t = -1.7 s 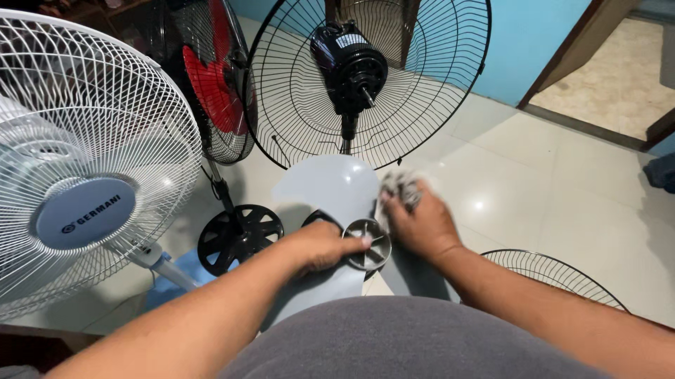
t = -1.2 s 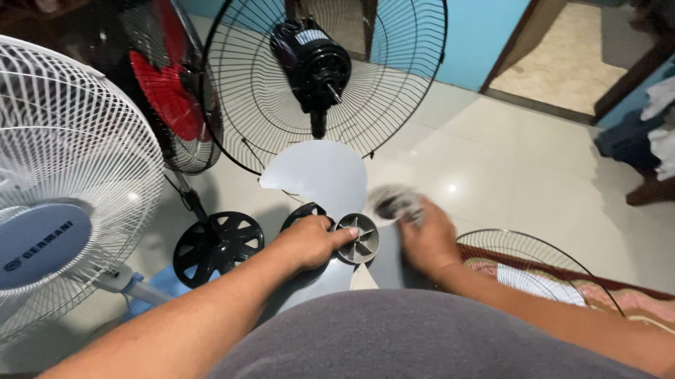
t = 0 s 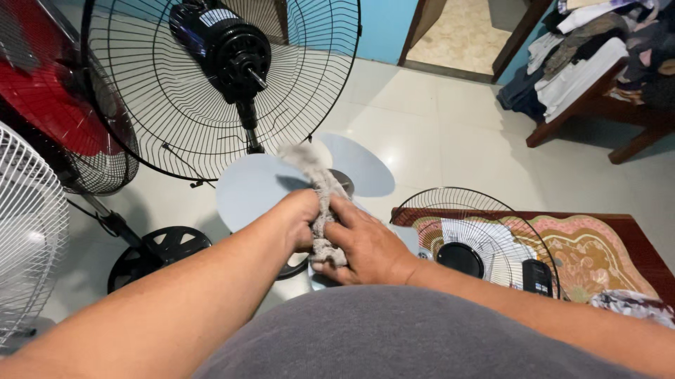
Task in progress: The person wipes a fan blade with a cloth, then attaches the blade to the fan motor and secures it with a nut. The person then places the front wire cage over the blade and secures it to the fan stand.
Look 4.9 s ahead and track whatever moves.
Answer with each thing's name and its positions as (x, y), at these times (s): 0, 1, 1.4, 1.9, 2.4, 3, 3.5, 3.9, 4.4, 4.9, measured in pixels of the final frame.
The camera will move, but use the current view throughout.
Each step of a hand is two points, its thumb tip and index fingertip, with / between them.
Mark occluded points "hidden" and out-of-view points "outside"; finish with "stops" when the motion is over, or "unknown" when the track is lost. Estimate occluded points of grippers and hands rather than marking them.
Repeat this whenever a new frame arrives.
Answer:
gray three-blade fan propeller: (333, 189) (340, 197) (353, 203) (327, 196) (332, 202) (361, 210) (352, 205) (340, 198) (314, 189) (363, 195)
gray wiping cloth: (322, 205) (363, 231) (418, 222) (347, 211) (374, 226) (407, 183) (366, 194) (360, 187) (367, 258) (488, 293)
left hand: (341, 190)/(350, 197) (355, 203)/(365, 226) (347, 219)/(354, 205) (344, 176)/(363, 208) (305, 187)/(321, 199) (327, 182)/(352, 197) (333, 174)/(365, 189) (325, 168)/(351, 178) (292, 167)/(305, 180) (356, 192)/(351, 198)
right hand: (323, 267)/(325, 231) (346, 219)/(346, 219) (438, 190)/(412, 194) (337, 246)/(336, 224) (380, 200)/(366, 207) (415, 204)/(429, 183) (358, 239)/(365, 213) (351, 215)/(363, 192) (377, 274)/(369, 255) (464, 249)/(492, 264)

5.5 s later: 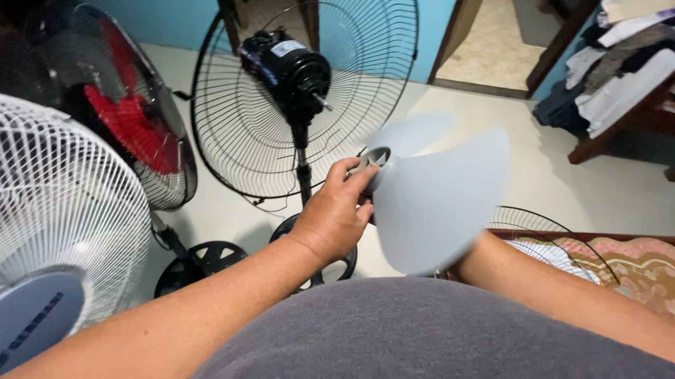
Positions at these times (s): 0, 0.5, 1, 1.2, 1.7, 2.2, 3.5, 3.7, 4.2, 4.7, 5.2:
gray three-blade fan propeller: (386, 168) (387, 146) (393, 139) (391, 145) (392, 142) (377, 139) (332, 129) (331, 128) (321, 121) (316, 118) (317, 109)
left hand: (368, 209)/(371, 173) (374, 179)/(375, 159) (384, 174)/(383, 157) (382, 174)/(381, 169) (380, 161)/(375, 150) (359, 135)/(360, 144) (218, 89)/(162, 53) (187, 84)/(164, 67) (188, 93)/(176, 83) (185, 97)/(177, 78) (182, 117)/(187, 65)
right hand: (386, 189)/(376, 180) (418, 174)/(403, 175) (417, 157)/(401, 161) (414, 151)/(397, 156) (399, 148)/(394, 164) (387, 145)/(373, 149) (334, 135)/(351, 112) (333, 135)/(350, 113) (321, 127)/(340, 109) (320, 122)/(337, 106) (321, 116)/(339, 107)

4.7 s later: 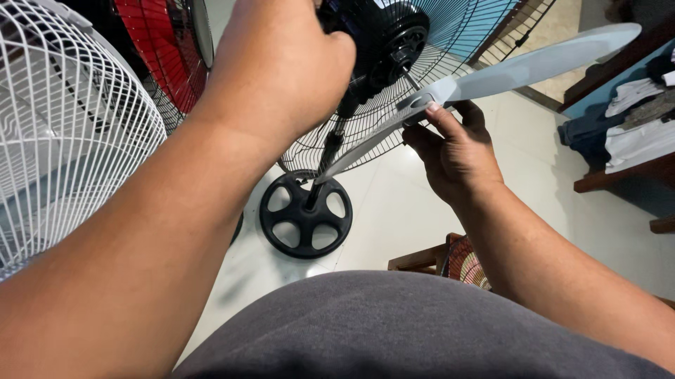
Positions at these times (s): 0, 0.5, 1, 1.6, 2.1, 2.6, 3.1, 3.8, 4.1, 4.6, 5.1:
gray three-blade fan propeller: (430, 99) (435, 90) (425, 89) (425, 72) (460, 66) (433, 98) stops
round gray blade nut: hidden hidden hidden hidden hidden hidden (463, 302) (446, 235) (433, 173) (451, 125) (440, 131)
left hand: (334, 29)/outside (315, 50)/outside (314, 42)/outside (326, 49)/outside (532, 125)/(568, 65) (491, 288)/(499, 257) (487, 296)/(485, 274) (438, 244)/(417, 230) (440, 180)/(427, 177) (458, 127)/(443, 122) (438, 117)/(443, 97)
right hand: (432, 106)/(445, 91) (435, 98)/(445, 92) (429, 96)/(444, 93) (417, 79)/(446, 80) (412, 113)/(449, 104) (482, 271)/(482, 262) (456, 315)/(478, 306) (448, 239)/(441, 234) (453, 169)/(433, 159) (441, 145)/(463, 124) (432, 142)/(453, 135)

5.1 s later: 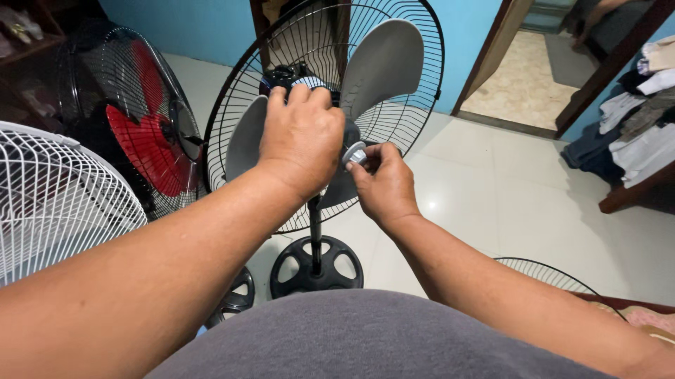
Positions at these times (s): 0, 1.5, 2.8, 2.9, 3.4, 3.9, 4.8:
left hand: (332, 144)/(331, 129) (338, 161)/(320, 138) (345, 164)/(323, 132) stops
right hand: (350, 165)/(368, 157) (363, 146)/(345, 175) (352, 152)/(355, 159) (351, 156)/(365, 156) (367, 150)/(351, 169) (352, 152)/(360, 161) (365, 150)/(346, 168)

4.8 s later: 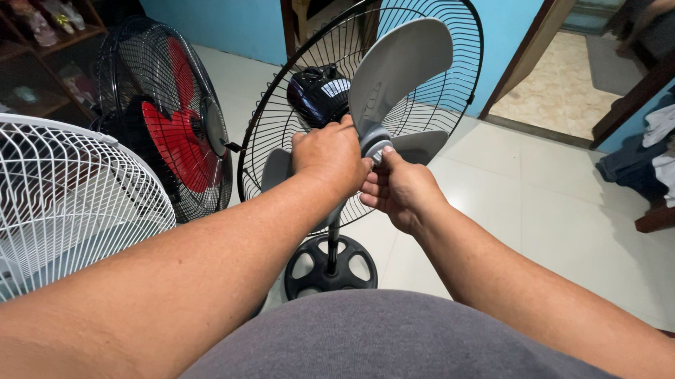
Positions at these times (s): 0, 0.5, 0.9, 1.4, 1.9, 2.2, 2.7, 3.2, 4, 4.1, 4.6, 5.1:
left hand: (369, 165)/(346, 133) (366, 166)/(344, 134) (367, 167)/(345, 132) (367, 165)/(344, 134) (365, 164)/(342, 133) (364, 164)/(342, 132) (365, 163)/(340, 131) (363, 163)/(340, 130) (359, 163)/(338, 128) (360, 165)/(340, 126) (348, 165)/(337, 135) (348, 164)/(335, 143)
right hand: (388, 148)/(368, 166) (392, 146)/(381, 161) (377, 149)/(374, 163) (391, 145)/(374, 169) (401, 144)/(378, 168) (392, 148)/(369, 167) (371, 145)/(374, 164) (369, 150)/(378, 161) (385, 142)/(377, 164) (386, 139)/(385, 157) (375, 148)/(394, 146) (401, 154)/(386, 156)

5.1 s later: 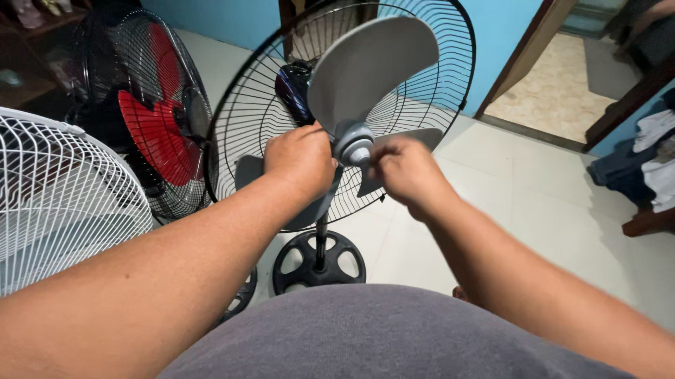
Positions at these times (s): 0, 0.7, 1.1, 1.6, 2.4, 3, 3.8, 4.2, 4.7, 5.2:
left hand: (333, 163)/(321, 142) (331, 165)/(319, 156) (332, 164)/(321, 154) (348, 154)/(326, 166) (346, 127)/(335, 147) (344, 127)/(335, 144) (345, 130)/(332, 152) (346, 128)/(336, 152) (344, 129)/(339, 141) (344, 127)/(336, 141)
right hand: (387, 156)/(372, 157) (374, 150)/(356, 178) (371, 147)/(355, 174) (373, 149)/(350, 177) (366, 146)/(359, 167) (364, 144)/(356, 170) (350, 159)/(372, 160) (372, 144)/(354, 171) (376, 145)/(352, 175) (367, 143)/(357, 172)

